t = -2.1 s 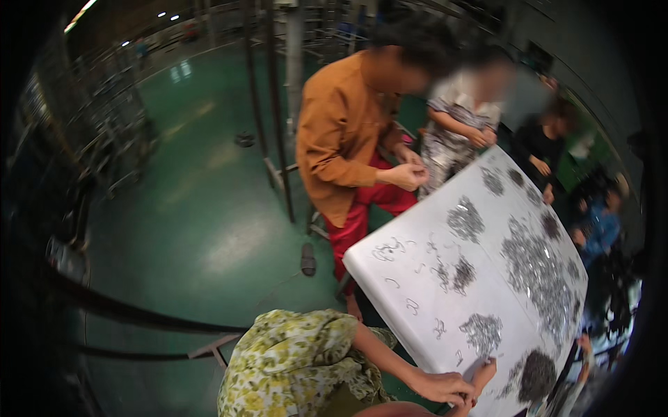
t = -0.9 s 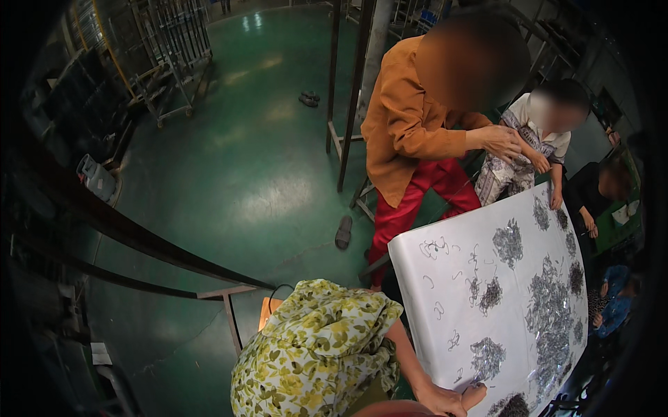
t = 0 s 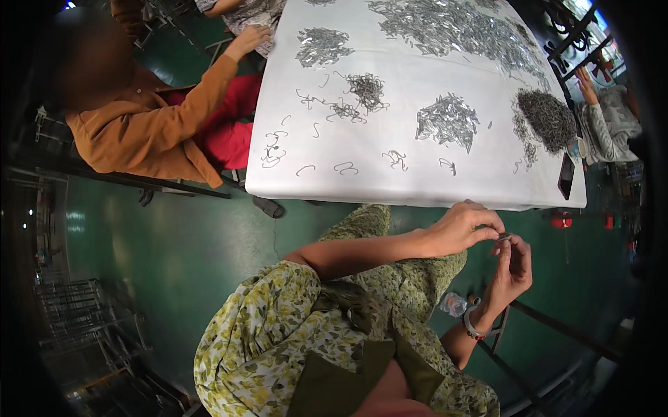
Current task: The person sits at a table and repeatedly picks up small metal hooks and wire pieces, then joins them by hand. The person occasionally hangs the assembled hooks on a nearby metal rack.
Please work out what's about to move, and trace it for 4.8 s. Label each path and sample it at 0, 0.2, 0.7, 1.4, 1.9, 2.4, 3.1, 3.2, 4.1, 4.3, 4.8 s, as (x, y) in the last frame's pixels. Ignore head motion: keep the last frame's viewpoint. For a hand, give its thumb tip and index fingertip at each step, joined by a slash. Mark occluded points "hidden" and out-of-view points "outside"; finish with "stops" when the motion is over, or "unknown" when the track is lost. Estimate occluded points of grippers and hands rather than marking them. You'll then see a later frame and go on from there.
chain of metal hooks and clips: (503, 239) (499, 232) (470, 229) (466, 223) (474, 223) (460, 227) (472, 210) (478, 206) (453, 210) (451, 204) (457, 203)
small silver metal clip: (446, 163) (446, 163) (446, 163) (446, 163) (446, 163) (446, 163) (481, 205) (482, 216) hidden hidden hidden
left hand: (495, 237)/(497, 231) (488, 231)/(491, 226) (358, 113)/(358, 111) (384, 100)/(381, 97) (471, 222)/(474, 219) (456, 218)/(459, 216) (468, 211)/(469, 208) (473, 209)/(474, 206) (349, 115)/(351, 114) (352, 110)/(352, 108) (467, 186)/(471, 185)
right hand: (505, 241)/(507, 237) (506, 233)/(508, 230) (492, 235)/(498, 228) (486, 226)/(496, 215) (471, 229)/(480, 221) (471, 183)/(471, 176) (485, 199)/(488, 192) (487, 216)/(490, 211) (485, 216)/(488, 211) (484, 210)/(487, 201) (475, 205)/(482, 195)

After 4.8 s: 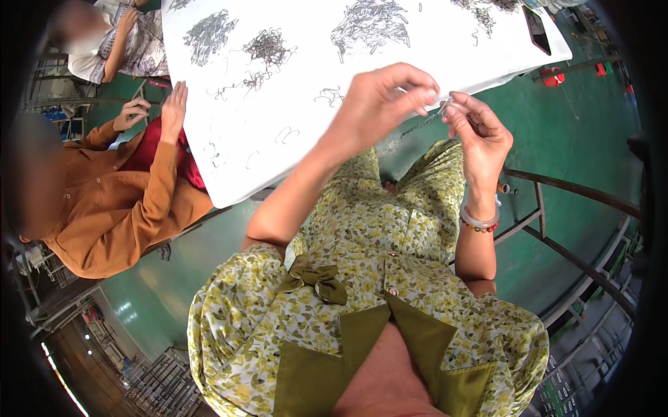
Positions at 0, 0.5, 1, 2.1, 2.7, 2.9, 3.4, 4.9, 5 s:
chain of metal hooks and clips: (428, 118) (450, 120) (453, 132) (460, 115) (444, 113) (416, 119) (425, 122) (456, 139) (442, 139)
left hand: (427, 95)/(433, 90) (444, 117)/(445, 108) (442, 130)/(446, 124) (450, 120)/(451, 113) (431, 116)/(431, 103) (323, 64)/(319, 61) (312, 50)/(308, 49) (441, 133)/(444, 129) (434, 131)/(437, 127)
right hand: (451, 111)/(454, 95) (459, 118)/(466, 100) (422, 42)/(418, 35) (472, 115)/(472, 108) (460, 112)/(460, 102) (458, 108)/(462, 96) (460, 114)/(462, 98) (409, 46)/(402, 41) (404, 51)/(394, 41)

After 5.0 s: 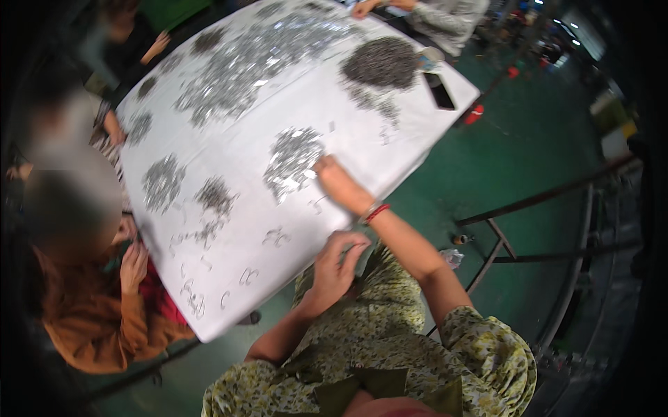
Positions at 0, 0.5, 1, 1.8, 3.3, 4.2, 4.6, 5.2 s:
chain of metal hooks and clips: (364, 248) (365, 252) (375, 247) (391, 233) (369, 234) (383, 197) (394, 236) (392, 227)
small silver metal clip: hidden hidden hidden hidden hidden hidden (323, 169) (342, 159)
left hand: (357, 245)/(358, 241) (363, 243)/(362, 240) (370, 237)/(370, 233) (382, 234)/(383, 229) (296, 182)/(298, 178) (373, 188)/(375, 183) (386, 233)/(387, 227) (384, 228)/(383, 223)
right hand: (327, 176)/(318, 170) (321, 170)/(319, 169) (392, 227)/(390, 217) (398, 235)/(399, 227) (392, 208)/(392, 194) (395, 193)/(395, 178) (337, 176)/(330, 173) (352, 157)/(348, 149)

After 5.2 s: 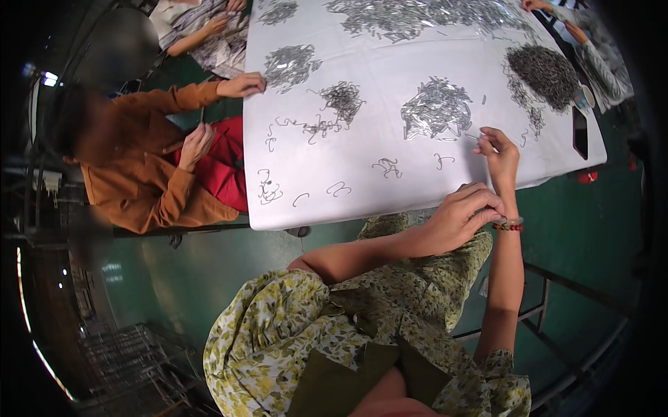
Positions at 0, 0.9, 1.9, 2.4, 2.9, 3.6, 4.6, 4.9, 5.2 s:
chain of metal hooks and clips: (501, 219) (526, 188) (471, 208) (466, 219) (467, 215) (445, 187) (511, 224) (564, 242) (594, 325)
small silver metal clip: (471, 136) (517, 190) (506, 204) (505, 215) hidden hidden hidden hidden hidden
left hand: (494, 216)/(496, 211) (504, 195)/(504, 190) (323, 112)/(324, 111) (333, 126)/(331, 125) (324, 117)/(324, 114) (467, 178)/(471, 174) unknown
right hand: (481, 139)/(480, 130) (519, 197)/(522, 190) (509, 207)/(514, 198) (510, 218)/(515, 207) (507, 216)/(513, 203) (497, 211)/(501, 198) unknown

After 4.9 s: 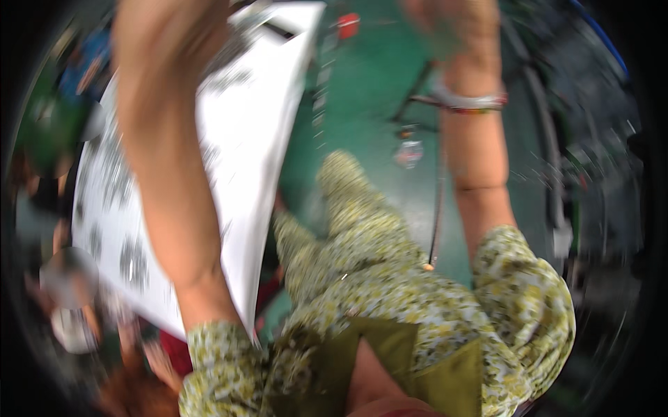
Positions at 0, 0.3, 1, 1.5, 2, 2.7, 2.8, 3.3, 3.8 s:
chain of metal hooks and clips: (324, 89) (446, 54) (631, 158) hidden hidden (608, 167) stops

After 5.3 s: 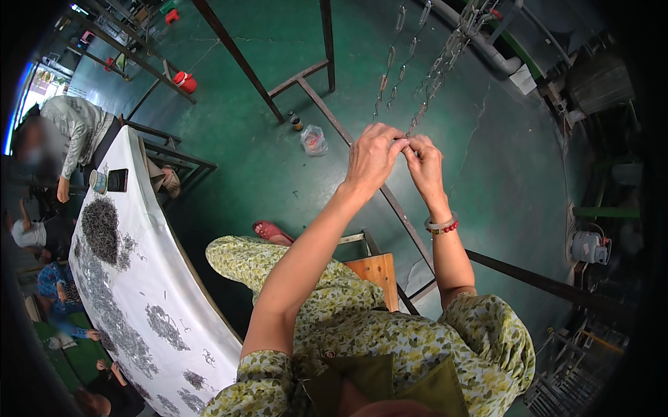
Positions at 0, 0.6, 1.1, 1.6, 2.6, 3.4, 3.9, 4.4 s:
chain of metal hooks and clips: (428, 96) (422, 99) (423, 104) (418, 98) (416, 72) hidden hidden hidden
dark wire hook: hidden hidden hidden hidden hidden hidden (214, 377) (190, 337)
left hand: (403, 143)/(399, 138) (396, 148)/(395, 142) (398, 149)/(399, 141) (389, 147)/(391, 138) (391, 157)/(393, 147) (195, 363)/(195, 370) (215, 381)/(217, 380) (198, 339)/(200, 338)
right hand: (404, 144)/(406, 145) (405, 143)/(403, 136) (391, 150)/(388, 140) (397, 141)/(398, 133) (406, 113)/(407, 108) (258, 221)/(250, 215) (173, 264)/(167, 263) (179, 266)/(177, 263)

